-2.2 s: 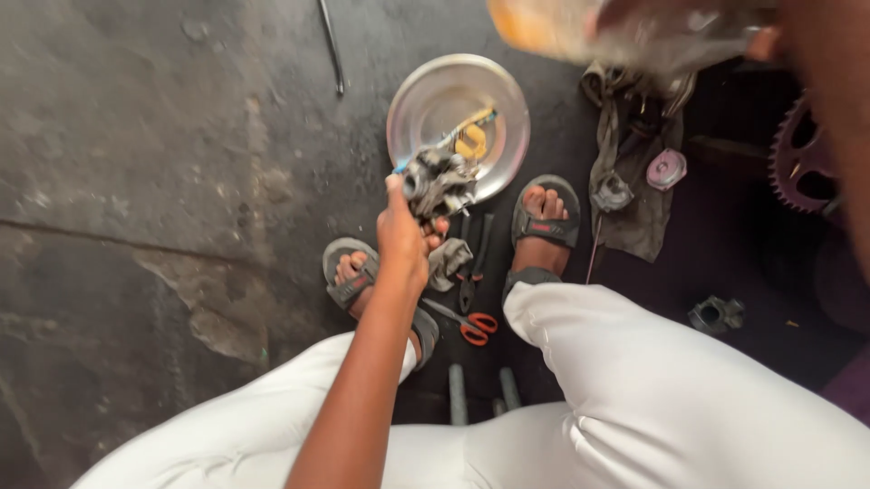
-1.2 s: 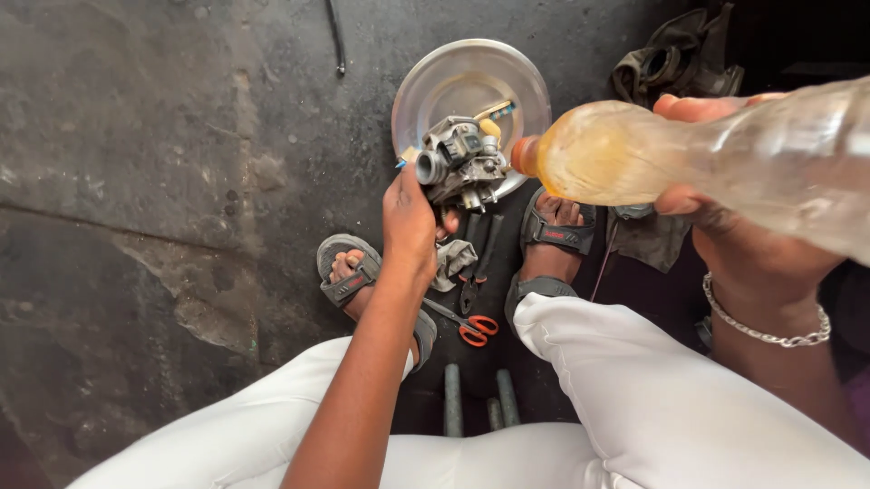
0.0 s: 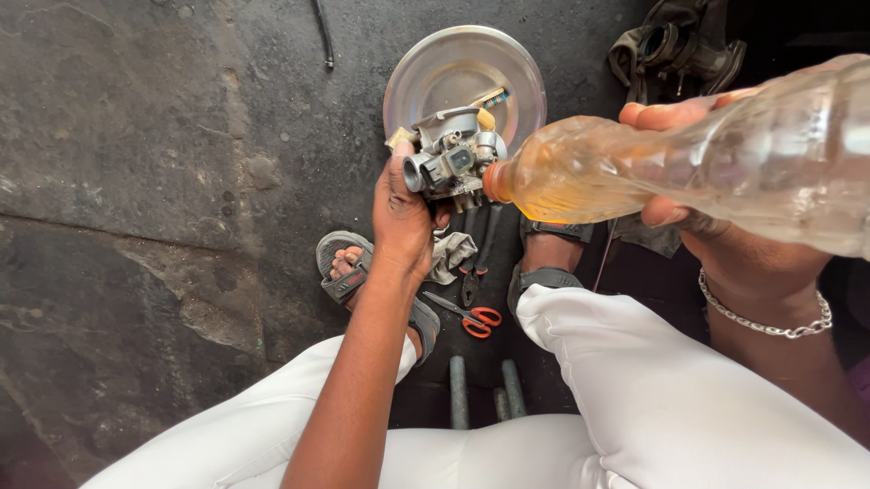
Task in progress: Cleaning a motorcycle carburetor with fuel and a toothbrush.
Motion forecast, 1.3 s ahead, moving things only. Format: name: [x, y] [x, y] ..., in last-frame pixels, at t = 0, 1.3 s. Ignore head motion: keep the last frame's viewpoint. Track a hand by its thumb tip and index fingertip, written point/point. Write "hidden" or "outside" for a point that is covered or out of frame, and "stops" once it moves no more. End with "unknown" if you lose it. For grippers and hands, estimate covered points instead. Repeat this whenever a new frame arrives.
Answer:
plastic fuel bottle with orange cap: [707, 160] [703, 179]
left hand: [393, 143]/[440, 155] [423, 128]/[422, 149]
right hand: [648, 202]/[716, 119] [787, 174]/[722, 119]

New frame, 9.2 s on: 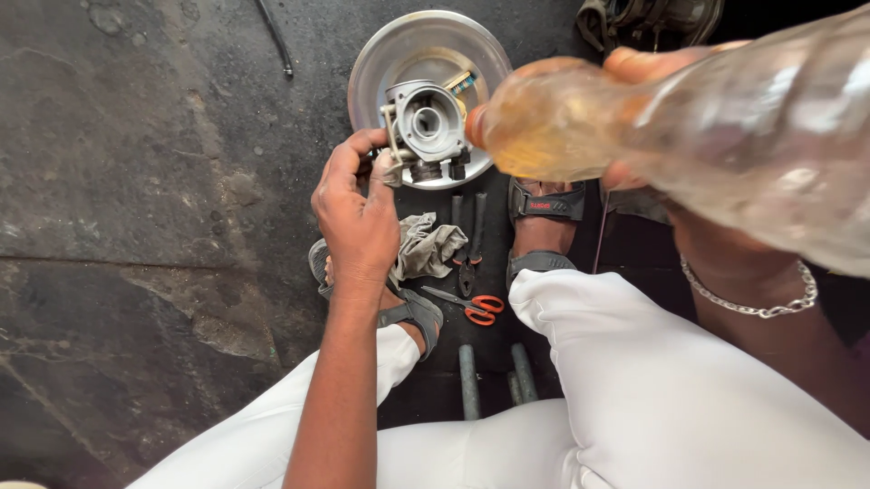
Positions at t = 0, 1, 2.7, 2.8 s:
silver metal carburetor: [427, 130] [420, 147] [401, 154] [395, 154]
plastic fuel bottle with orange cap: [700, 133] [684, 56] [689, 132] [683, 138]
left hand: [384, 158]/[381, 138] [376, 160]/[367, 119] [347, 169]/[349, 144] [339, 167]/[349, 148]
right hand: [632, 151]/[686, 49] [699, 101]/[736, 66] [688, 192]/[740, 89] [681, 177]/[688, 99]

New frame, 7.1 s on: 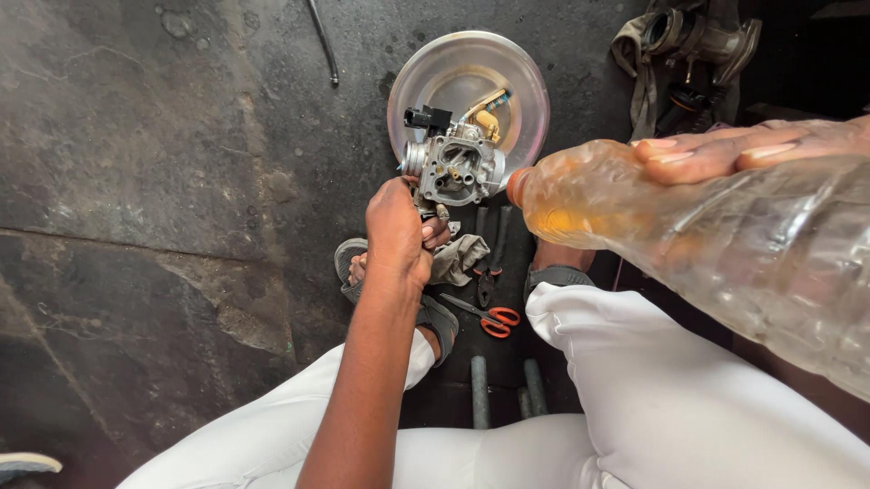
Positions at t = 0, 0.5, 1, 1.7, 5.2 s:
silver metal carburetor: [453, 162] [457, 169] [451, 156] [482, 168] [455, 215]
left hand: [410, 185]/[428, 182] [407, 174]/[431, 171] [401, 187]/[394, 159] [460, 195]/[449, 181] [424, 182]/[434, 160]

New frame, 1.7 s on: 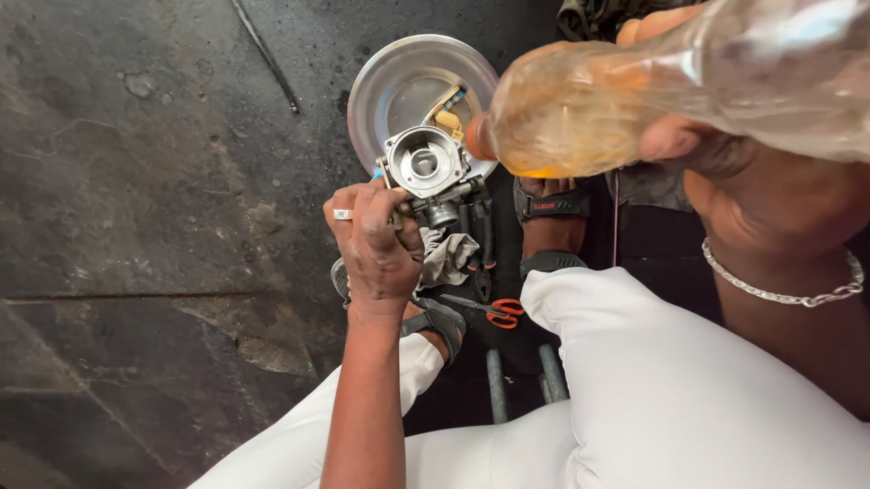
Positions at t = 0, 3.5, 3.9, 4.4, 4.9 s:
silver metal carburetor: [428, 171] [421, 221] [419, 206] [437, 198] [429, 168]
plastic fuel bottle with orange cap: [687, 84] hidden hidden hidden [670, 170]
left hand: [414, 203]/[397, 192] [383, 195]/[390, 171] [367, 181]/[395, 167] [400, 186]/[423, 179] [391, 168]/[407, 167]

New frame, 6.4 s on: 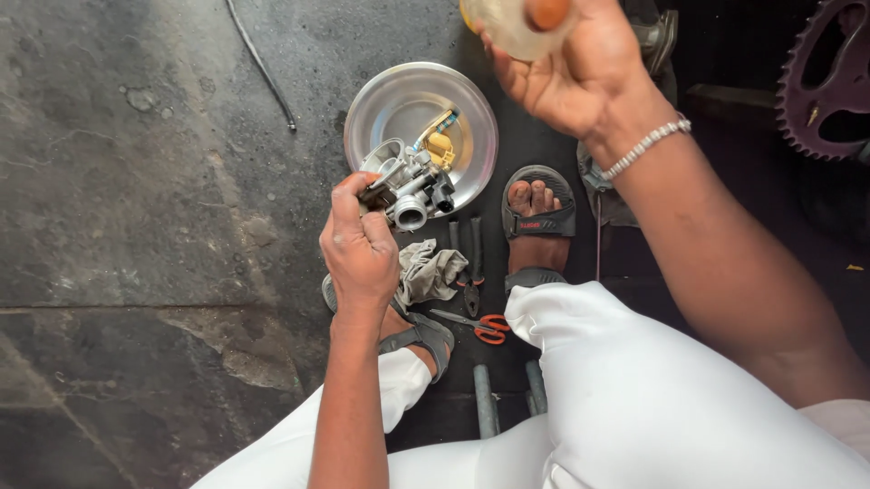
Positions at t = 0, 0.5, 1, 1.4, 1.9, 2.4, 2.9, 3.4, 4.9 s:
silver metal carburetor: [405, 185] [398, 180] [357, 182] [351, 261] [344, 224] [389, 221] [342, 274] [262, 483] [174, 451]
plastic fuel bottle with orange cap: [519, 20] [517, 18] [490, 146] stops
blue and white toothbrush: [428, 132] [428, 132] [428, 132] [395, 300] [490, 291] [473, 252] [525, 399] outside outside
left hand: [364, 212]/[366, 176] [395, 223]/[373, 180] [305, 199]/[295, 173] [284, 265]/[304, 255] [274, 233]/[300, 226] [374, 225]/[388, 231] [300, 272]/[320, 267] outside/[203, 465] outside/[133, 422]
right hand: outside outside/[487, 8] [422, 168]/[409, 146] [437, 250]/[405, 244] [525, 234]/[516, 214] [512, 199]/[504, 188] [566, 286]/[550, 260] outside outside

